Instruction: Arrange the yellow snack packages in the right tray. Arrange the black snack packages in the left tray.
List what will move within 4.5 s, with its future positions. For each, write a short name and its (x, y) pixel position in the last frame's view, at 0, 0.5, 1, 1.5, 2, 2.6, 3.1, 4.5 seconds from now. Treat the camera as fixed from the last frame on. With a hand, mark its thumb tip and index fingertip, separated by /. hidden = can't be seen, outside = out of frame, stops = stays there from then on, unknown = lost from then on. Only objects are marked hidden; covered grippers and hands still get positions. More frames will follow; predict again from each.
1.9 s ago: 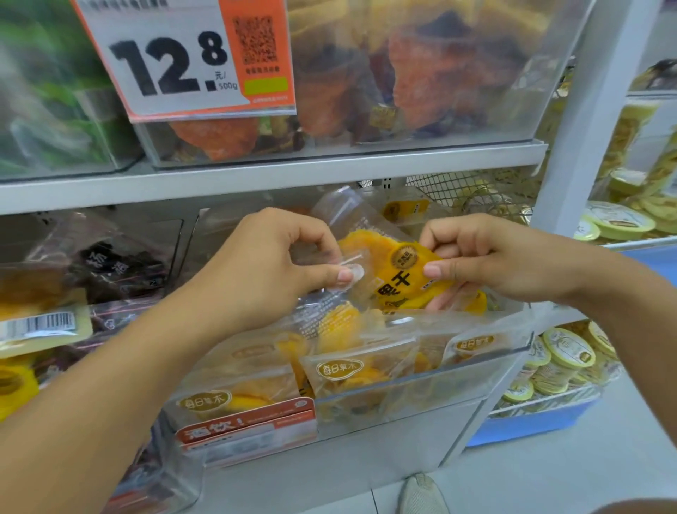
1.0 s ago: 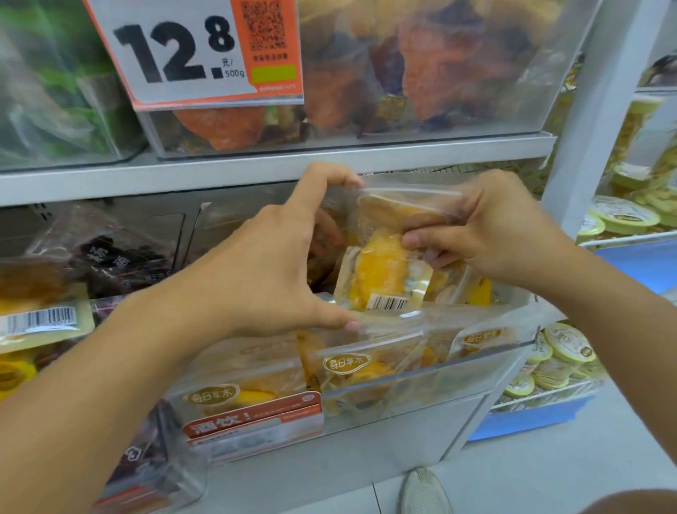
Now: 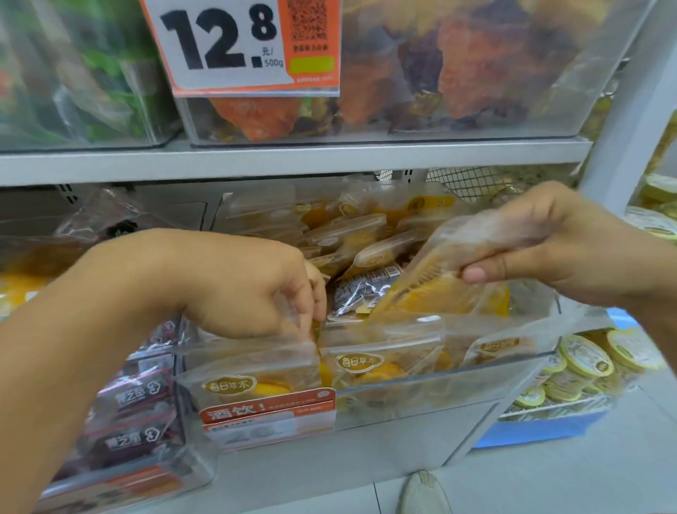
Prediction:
clear dried mango packet: (444, 270) (410, 209) (453, 273) (410, 230) (394, 278) (384, 247) (352, 246) hidden
black snack packet with pink trim: (362, 291) (362, 291) (362, 291) (362, 291) (362, 291) (362, 291) (362, 291) (326, 194)
left hand: (320, 348)/(301, 360) (400, 287)/(372, 232) (371, 295)/(368, 272) (353, 266)/(355, 239) (341, 265)/(359, 229) (370, 271)/(367, 221) (336, 232)/(320, 240) (350, 266)/(365, 150)
right hand: (478, 285)/(444, 256) (430, 203)/(429, 165) (473, 271)/(443, 249) (448, 204)/(427, 215) (398, 278)/(371, 269) (422, 238)/(398, 238) (391, 288)/(430, 278) (403, 194)/(376, 205)

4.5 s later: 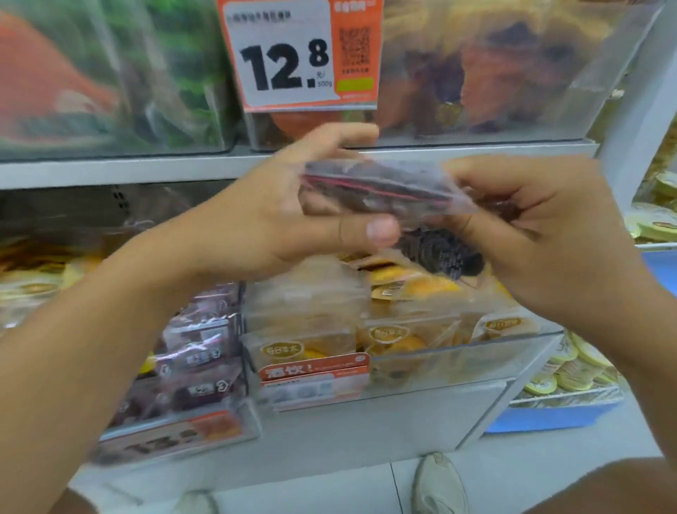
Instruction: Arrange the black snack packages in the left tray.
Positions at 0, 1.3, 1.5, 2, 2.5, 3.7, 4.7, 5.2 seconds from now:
black snack packet with pink trim: (376, 191) (40, 280) (40, 270) (4, 291) (32, 279) (13, 397) (67, 391) (44, 399)
black snack packet with pink trim: (444, 249) (130, 376) (156, 371) (98, 389) stops
yellow printed mango packet: (109, 342) (109, 342) (109, 342) (109, 342) (119, 335) (91, 301) (95, 308) (72, 316)
left hand: (397, 243)/(399, 155) (53, 278)/(54, 250) (63, 262)/(46, 241) (31, 283)/(40, 255) (49, 377)/(50, 365) (31, 322)/(52, 320) (23, 330)/(39, 330) (33, 348)/(40, 334)
right hand: (431, 191)/(411, 199) (126, 379)/(133, 362) (133, 378)/(156, 353) (8, 323)/(112, 265) (55, 308)/(82, 292) (49, 398)/(76, 375) (128, 376)/(116, 373) (119, 380)/(107, 382)

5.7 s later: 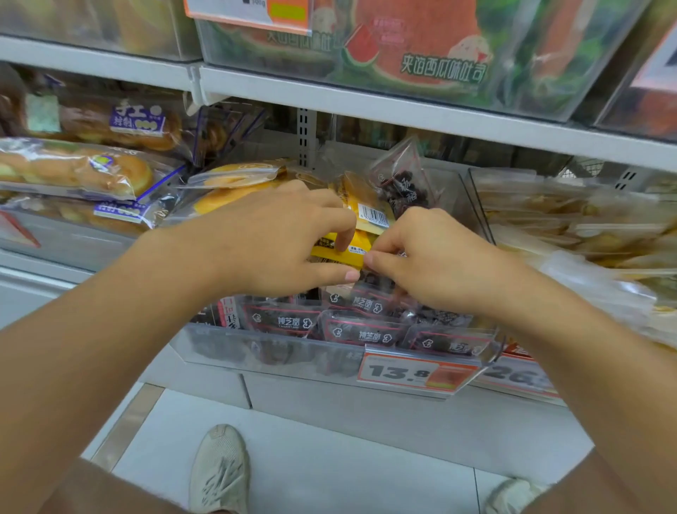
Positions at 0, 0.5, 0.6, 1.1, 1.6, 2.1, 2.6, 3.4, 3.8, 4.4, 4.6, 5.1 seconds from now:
black snack packet with pink trim: (436, 316) (436, 316) (436, 316) (434, 315) (421, 319) (439, 318) stops
black snack packet with pink trim: (400, 182) (400, 182) (400, 182) (400, 182) (400, 182) (400, 182) (400, 182) (400, 182) (400, 182) (400, 182) (404, 182) (406, 202)
yellow printed mango packet: (344, 247) (350, 251) (350, 252) (358, 249) (357, 248) (344, 218) (344, 218) (344, 218) (344, 218) (344, 218) (370, 244) (361, 232)
left hand: (361, 278)/(343, 250) (363, 271)/(338, 255) (366, 283)/(344, 260) (351, 298)/(333, 290) (354, 301)/(333, 297) (438, 266)/(394, 248) (479, 334)/(421, 305) (435, 322)/(427, 314) (436, 322)/(432, 323) (446, 298)/(427, 280) (394, 261)/(401, 192) (369, 242)/(383, 197)
right hand: (362, 257)/(388, 281) (365, 266)/(386, 269) (390, 269)/(409, 279) (398, 315)/(392, 299) (399, 315)/(410, 318) (457, 251)/(450, 223) (427, 288)/(426, 226) (429, 288)/(447, 275) (450, 290)/(481, 287) (436, 231)/(449, 243) (393, 207)/(409, 141) (452, 206)/(444, 206)

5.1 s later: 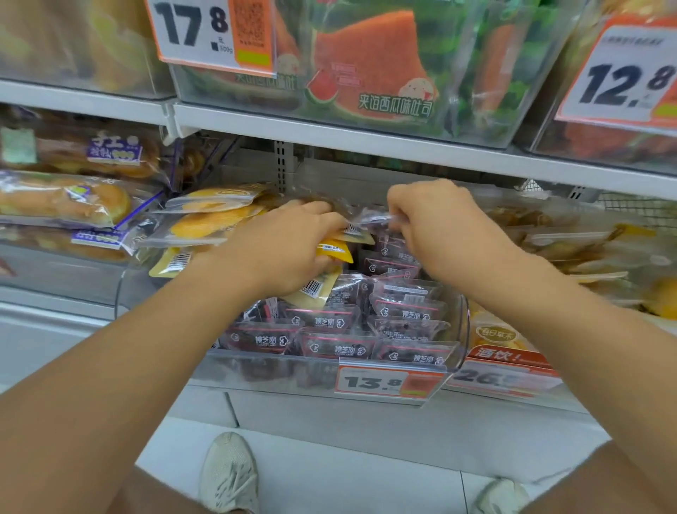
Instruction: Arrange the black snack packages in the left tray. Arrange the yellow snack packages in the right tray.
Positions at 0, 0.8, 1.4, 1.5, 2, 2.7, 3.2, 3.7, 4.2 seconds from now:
black snack packet with pink trim: (376, 219) (225, 261) (199, 314) (180, 316) (158, 319) (175, 314) hidden hidden hidden
yellow printed mango packet: (333, 250) (317, 252) (303, 254) (303, 254) (303, 254) (303, 254) (294, 251) (342, 256) (411, 263)
left hand: (341, 259)/(354, 216) (183, 331)/(151, 300) (173, 301)/(183, 303) (171, 289)/(183, 294) (159, 289)/(179, 297) (214, 271)/(199, 262) (276, 282)/(290, 236) (498, 260)/(472, 251) (619, 324)/(565, 261)
right hand: (416, 223)/(407, 224) (257, 257)/(278, 270) (194, 322)/(213, 328) (177, 323)/(193, 331) (178, 319)/(170, 309) (255, 259)/(248, 244) (300, 267)/(305, 244) (503, 291)/(487, 238) (576, 290)/(560, 252)

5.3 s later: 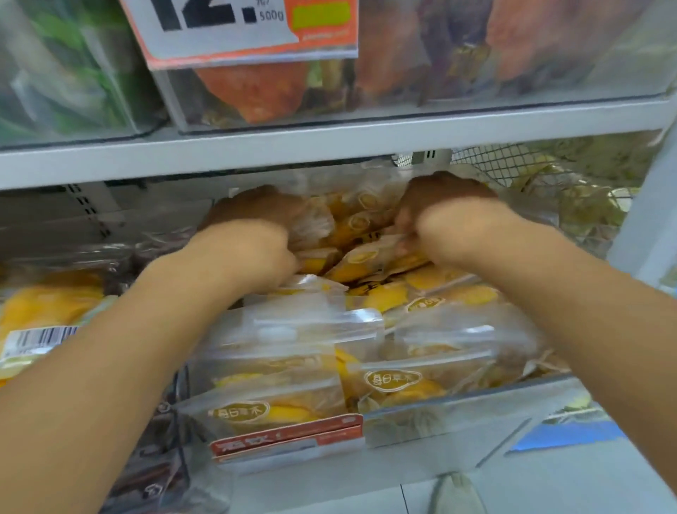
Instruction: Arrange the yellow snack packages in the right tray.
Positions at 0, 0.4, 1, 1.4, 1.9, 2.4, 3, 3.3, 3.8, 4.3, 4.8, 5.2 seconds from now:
clear dried mango packet: (312, 228) (305, 246) (298, 249) (282, 241) (273, 245) hidden hidden hidden hidden hidden hidden hidden
clear dried mango packet: (365, 260) (365, 260) (365, 260) (365, 260) (333, 249) (303, 240) (300, 260) (295, 259) (280, 258) (293, 246) hidden hidden
clear dried mango packet: (307, 323) (307, 323) (307, 323) (307, 323) (307, 323) (307, 323) (307, 323) (307, 323) (307, 323) (254, 318) (266, 299) (271, 298)
left hand: (304, 259)/(308, 212) (301, 259)/(316, 212) (300, 268)/(271, 251) (276, 243)/(268, 248) (272, 251)/(253, 237) (281, 286)/(291, 227) (274, 229)/(255, 230) (273, 218)/(260, 217) (299, 281)/(309, 230) (268, 249)/(288, 261) (262, 332)/(273, 269) (261, 301)/(282, 233)
right hand: (399, 240)/(400, 227) (342, 277)/(333, 217) (339, 241)/(330, 244) (299, 225)/(301, 237) (280, 275)/(285, 244) (307, 215)/(304, 214) (331, 276)/(332, 252) (318, 237)/(330, 232) (305, 250)/(294, 250) (305, 316)/(310, 328) (303, 307)/(324, 273) (321, 315)/(328, 288)

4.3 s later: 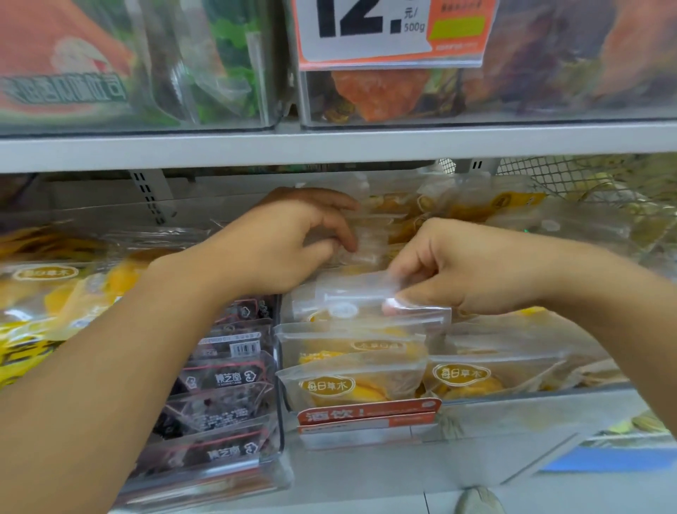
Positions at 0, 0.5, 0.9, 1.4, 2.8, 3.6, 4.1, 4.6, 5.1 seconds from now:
clear dried mango packet: (349, 301) (360, 287) (359, 285) (356, 286) (352, 289) (367, 292) hidden hidden hidden
clear dried mango packet: hidden hidden hidden hidden hidden hidden (489, 265) (476, 257) (466, 254)
left hand: (340, 242)/(359, 255) (341, 318)/(347, 261) (329, 291)/(350, 229) (367, 304)/(359, 234) (348, 298)/(382, 243) (393, 306)/(386, 231) (539, 358)/(461, 242) (432, 268)/(384, 268) (418, 234)/(412, 238)
right hand: (381, 306)/(385, 318) (380, 297)/(394, 269) (396, 306)/(412, 280) (380, 327)/(359, 300) (361, 320)/(385, 322) (353, 328)/(388, 344) (468, 278)/(467, 207) (494, 242)/(474, 240) (442, 208)/(442, 193)

